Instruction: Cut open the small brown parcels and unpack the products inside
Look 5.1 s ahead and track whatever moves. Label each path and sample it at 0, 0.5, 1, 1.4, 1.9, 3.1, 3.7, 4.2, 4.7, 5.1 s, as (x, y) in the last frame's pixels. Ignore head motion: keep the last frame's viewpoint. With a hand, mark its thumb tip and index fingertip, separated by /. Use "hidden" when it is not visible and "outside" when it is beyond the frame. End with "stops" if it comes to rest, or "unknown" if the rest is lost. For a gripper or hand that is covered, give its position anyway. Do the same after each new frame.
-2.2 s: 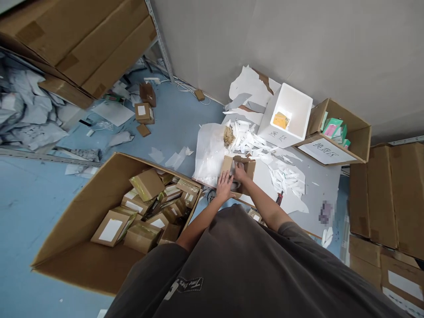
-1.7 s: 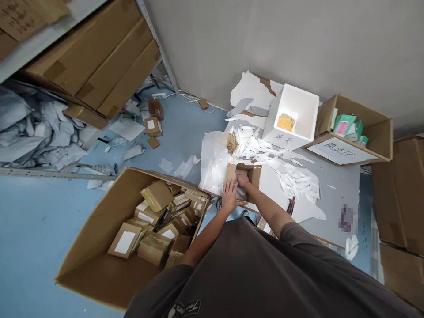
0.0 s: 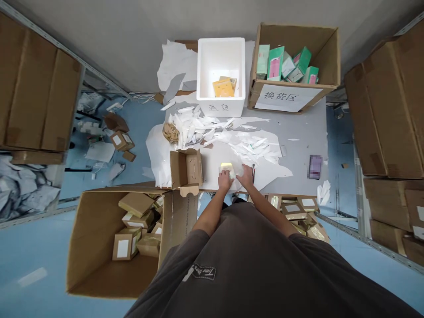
yellow and green product box: (227, 169) (228, 172) (228, 172) (228, 172) (230, 170) (232, 154) (234, 150) (230, 130) (229, 87) (225, 82)
left hand: (234, 178)/(230, 172) (211, 181)/(209, 181) (223, 179)/(221, 175) (227, 178)/(223, 174) (226, 175)/(224, 170) (226, 169)/(224, 152) (234, 167)/(229, 151) (222, 143)/(218, 125) (213, 81)/(210, 73) (215, 101)/(213, 93)
right hand: (237, 175)/(241, 165) (256, 175)/(257, 173) (237, 176)/(239, 171) (228, 173)/(231, 169) (233, 175)/(237, 173) (244, 172)/(244, 161) (237, 170)/(240, 160) (238, 141)/(241, 133) (232, 83)/(236, 81) (241, 108)/(246, 106)

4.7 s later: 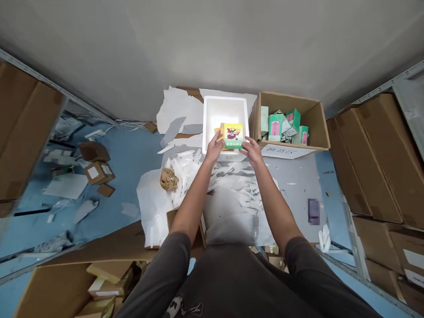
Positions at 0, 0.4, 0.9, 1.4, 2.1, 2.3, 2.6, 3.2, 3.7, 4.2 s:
small open cardboard box: (175, 220) (175, 220) (175, 220) (175, 220) (175, 220) (200, 218) (201, 223) (283, 238) (372, 315) hidden
white foam wrapping sheet: (230, 215) (230, 215) (241, 217) (243, 218) (194, 205) (202, 209) (207, 211) (271, 228) (346, 292) hidden
left hand: (225, 142)/(220, 132) (226, 159)/(223, 150) (231, 239)/(228, 225) (233, 240)/(237, 238) (183, 258)/(186, 249) (192, 253)/(194, 242) (193, 255)/(195, 250) (269, 269)/(268, 270) (346, 309)/(360, 314) (286, 272)/(292, 258)
right hand: (243, 144)/(245, 139) (251, 164)/(253, 161) (268, 232)/(271, 222) (269, 238)/(269, 237) (191, 232)/(192, 228) (192, 238)/(197, 230) (201, 242)/(202, 232) (276, 273)/(284, 264) outside (321, 274)/(325, 259)

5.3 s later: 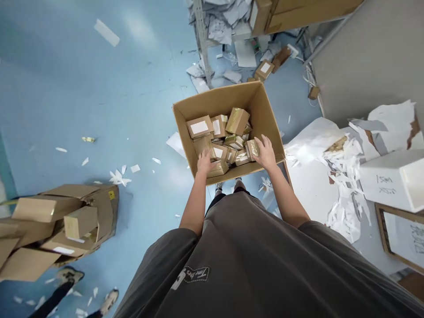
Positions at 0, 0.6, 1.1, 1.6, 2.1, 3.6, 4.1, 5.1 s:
small taped brown parcel: (203, 146) (204, 147) (212, 147) (222, 148) (228, 149) (325, 194) (339, 198) (330, 194)
left hand: (215, 164)/(211, 150) (211, 153)/(199, 152) (220, 160)/(214, 149) (222, 160)/(218, 145) (226, 159)/(227, 141) (308, 200)/(322, 191) (334, 195)/(339, 189) (327, 199)/(334, 186)
right hand: (252, 154)/(254, 139) (220, 150)/(215, 138) (218, 152)/(210, 140) (232, 154)/(221, 142) (238, 158)/(232, 142) (326, 202)/(319, 197) (336, 206)/(341, 200) (329, 199)/(335, 199)

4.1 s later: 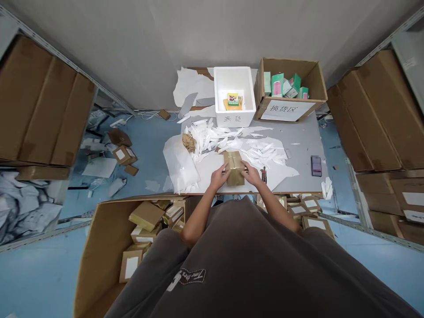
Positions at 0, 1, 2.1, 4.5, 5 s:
left hand: (229, 172)/(228, 162) (234, 175)/(227, 159) (234, 162)/(231, 157) (243, 181)/(232, 163) (243, 183)/(242, 168)
right hand: (241, 171)/(239, 162) (238, 168)/(242, 158) (243, 170)/(239, 156) (242, 182)/(245, 178) (252, 173)/(258, 174)

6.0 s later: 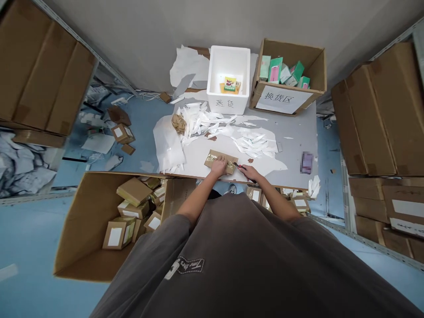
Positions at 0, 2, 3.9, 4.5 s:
left hand: (227, 174)/(227, 163) (226, 164)/(225, 156) (226, 174)/(226, 164) (226, 166)/(223, 154)

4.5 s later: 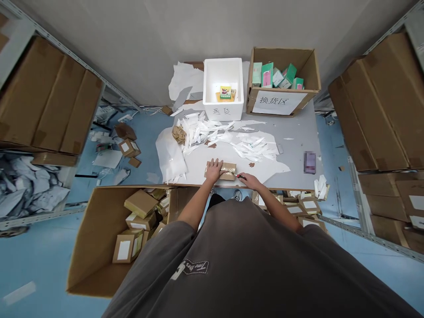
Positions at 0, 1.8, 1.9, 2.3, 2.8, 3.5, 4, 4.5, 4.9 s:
small taped brown parcel: (222, 170) (225, 168) (222, 169) (219, 171) (215, 165) stops
red and black utility knife: (240, 178) (240, 179) (235, 178) (239, 177) (232, 176) (223, 170) (227, 169) (231, 168) (233, 168)
left hand: (227, 172)/(223, 161) (222, 172)/(217, 165) (217, 170)/(214, 167) (216, 175)/(215, 172) (209, 168)/(207, 166) (216, 173)/(212, 157) (215, 173)/(212, 158) (217, 170)/(211, 157) (215, 179)/(223, 172)
right hand: (239, 178)/(238, 176) (234, 175)/(232, 169) (231, 174)/(229, 168) (235, 174)/(232, 169) (231, 174)/(226, 167) (212, 156)/(214, 160) unknown

